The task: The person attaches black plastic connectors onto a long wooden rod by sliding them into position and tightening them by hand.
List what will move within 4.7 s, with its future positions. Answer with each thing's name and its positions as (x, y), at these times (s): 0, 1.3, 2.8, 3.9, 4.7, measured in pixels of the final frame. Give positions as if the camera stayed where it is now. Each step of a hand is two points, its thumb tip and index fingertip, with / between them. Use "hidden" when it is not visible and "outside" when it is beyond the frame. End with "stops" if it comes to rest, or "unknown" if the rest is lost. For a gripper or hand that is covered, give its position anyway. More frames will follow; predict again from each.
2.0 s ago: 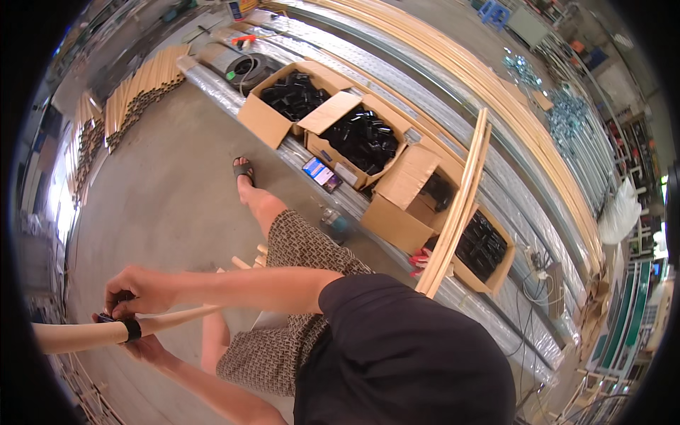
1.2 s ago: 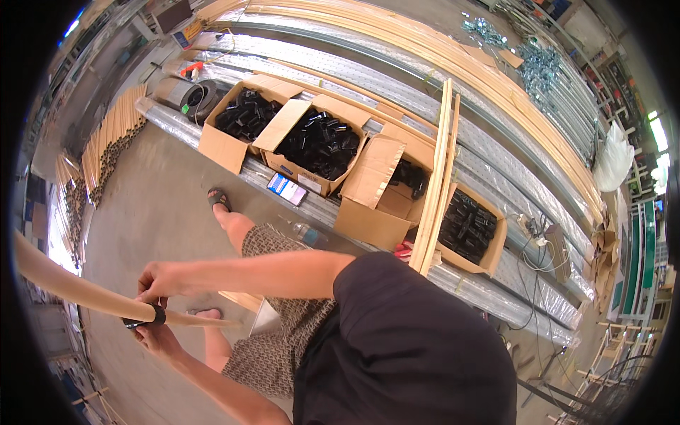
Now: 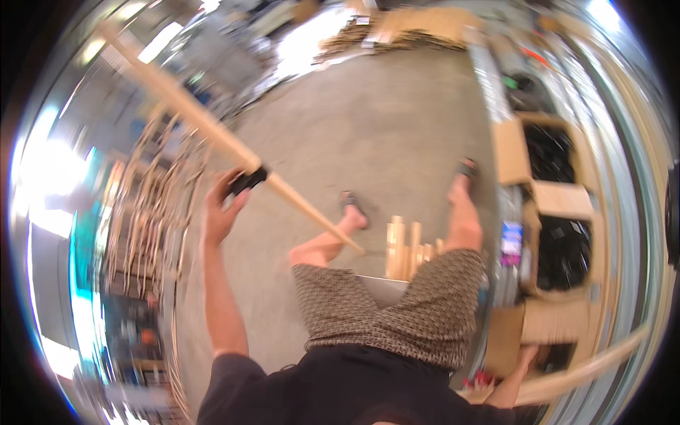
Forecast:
long wooden rod: (249, 159) (211, 222) (344, 280) (333, 269) (336, 276)
black plastic connector: (250, 180) (218, 230) (349, 270) hidden (340, 271)
black plastic connector: hidden hidden (377, 274) (352, 274) (355, 262)
left hand: (246, 193)/(241, 171) (218, 239)/(225, 220) (359, 280)/(351, 258) (348, 278)/(351, 265) (343, 270)/(352, 268)
right hand: (525, 337)/(529, 337) (532, 341)/(535, 347) (371, 284)/(376, 269) (355, 280)/(354, 263) (357, 269)/(365, 272)

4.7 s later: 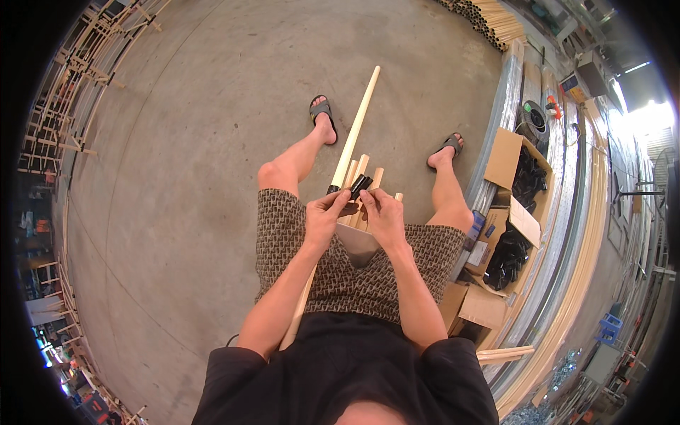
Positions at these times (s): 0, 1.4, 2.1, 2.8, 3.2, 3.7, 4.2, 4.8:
black plastic connector: (360, 188) (347, 189) (348, 185) (360, 188) (355, 194) (361, 194) (357, 198) (344, 202)
black plastic connector: hidden hidden (332, 197) (308, 205) (318, 214) (343, 211) stops
left hand: (346, 193)/(351, 192) (336, 190)/(343, 194) (330, 185)/(336, 194) (302, 193)/(297, 202) (324, 198)/(327, 214) (324, 192)/(336, 208) (327, 195)/(336, 210) (328, 200)/(341, 210)
right hand: (361, 197)/(365, 204) (352, 199)/(355, 186) (345, 190)/(356, 181) (368, 186)/(365, 189) (366, 190)/(363, 194) (371, 190)/(368, 194) (366, 192)/(363, 197) (351, 195)/(350, 199)

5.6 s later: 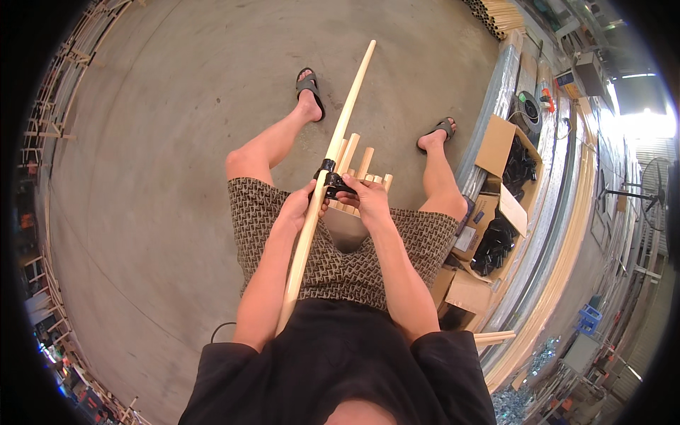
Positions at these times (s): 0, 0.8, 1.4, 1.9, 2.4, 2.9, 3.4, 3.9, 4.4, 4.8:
left hand: (313, 179)/(326, 192) (321, 174)/(332, 192) (326, 178)/(328, 194) (323, 178)/(328, 191) (326, 177)/(333, 188) (330, 175)/(336, 187) (334, 172)/(342, 184) (335, 173)/(344, 184) (329, 174)/(337, 187) (326, 177)/(334, 189)
right hand: (347, 175)/(345, 180) (335, 180)/(336, 184) (333, 183)/(346, 184) (331, 185)/(336, 185) (337, 183)/(336, 181) (340, 187)/(337, 182) (343, 182)/(344, 176) (344, 184)/(341, 178) (337, 186)/(338, 182) (331, 187)/(340, 178)

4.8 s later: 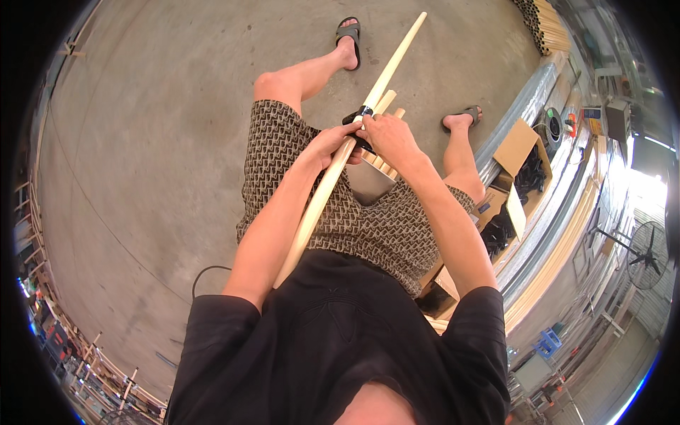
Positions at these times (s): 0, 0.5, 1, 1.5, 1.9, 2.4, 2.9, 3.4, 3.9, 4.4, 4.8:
long wooden rod: (357, 123) (355, 124) (351, 125) (349, 125) (347, 125) (343, 126) (342, 127) (342, 128) (338, 125) (340, 126) (344, 126)
black plastic connector: (362, 141) (361, 143) (354, 140) (347, 138) (349, 138) (340, 141) hidden hidden hidden hidden hidden
left hand: (357, 124)/(362, 138) (354, 121)/(360, 136) (349, 121)/(352, 136) (344, 123)/(349, 138) (343, 121)/(348, 135) (336, 123)/(342, 139) (332, 129)/(340, 142) (337, 126)/(342, 140) stops
right hand: (361, 134)/(372, 128) (361, 136)/(369, 130) (356, 141)/(362, 130) (354, 134)/(355, 130) (355, 132)/(357, 131) (347, 138)/(352, 129) (345, 142)/(350, 136) (345, 141)/(349, 133) (340, 139)/(345, 131) (343, 138)/(348, 130) (344, 144)/(349, 132)

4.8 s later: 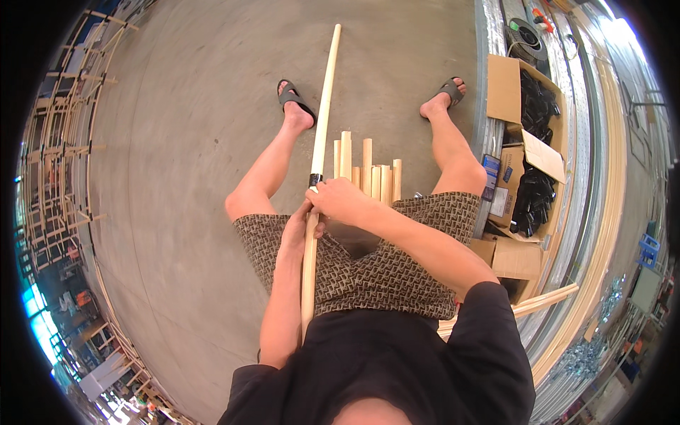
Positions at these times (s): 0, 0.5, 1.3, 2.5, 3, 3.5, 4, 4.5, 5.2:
left hand: (307, 198)/(318, 207) (311, 195)/(325, 206) (312, 193)/(330, 208) (304, 198)/(322, 220) (308, 199)/(322, 220) (310, 199)/(323, 218) (312, 199)/(324, 218) (314, 194)/(326, 211) (321, 195)/(332, 208)
right hand: (319, 212)/(318, 199) (322, 204)/(323, 196) (321, 209)/(328, 195) (326, 221)/(327, 204) (328, 223)/(327, 204) (329, 221)/(325, 203) (329, 216)/(327, 202) (326, 205)/(330, 196) (327, 206)/(334, 193)

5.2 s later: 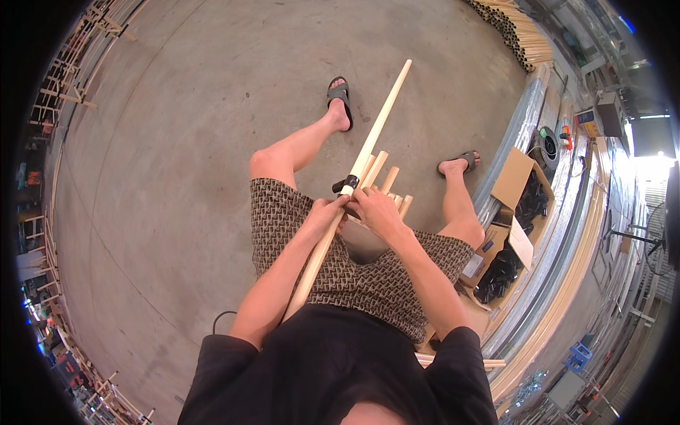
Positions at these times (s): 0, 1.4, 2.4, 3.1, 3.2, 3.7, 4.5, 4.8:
right hand: (349, 206)/(359, 199) (358, 218)/(362, 209) (349, 206)/(356, 202) stops

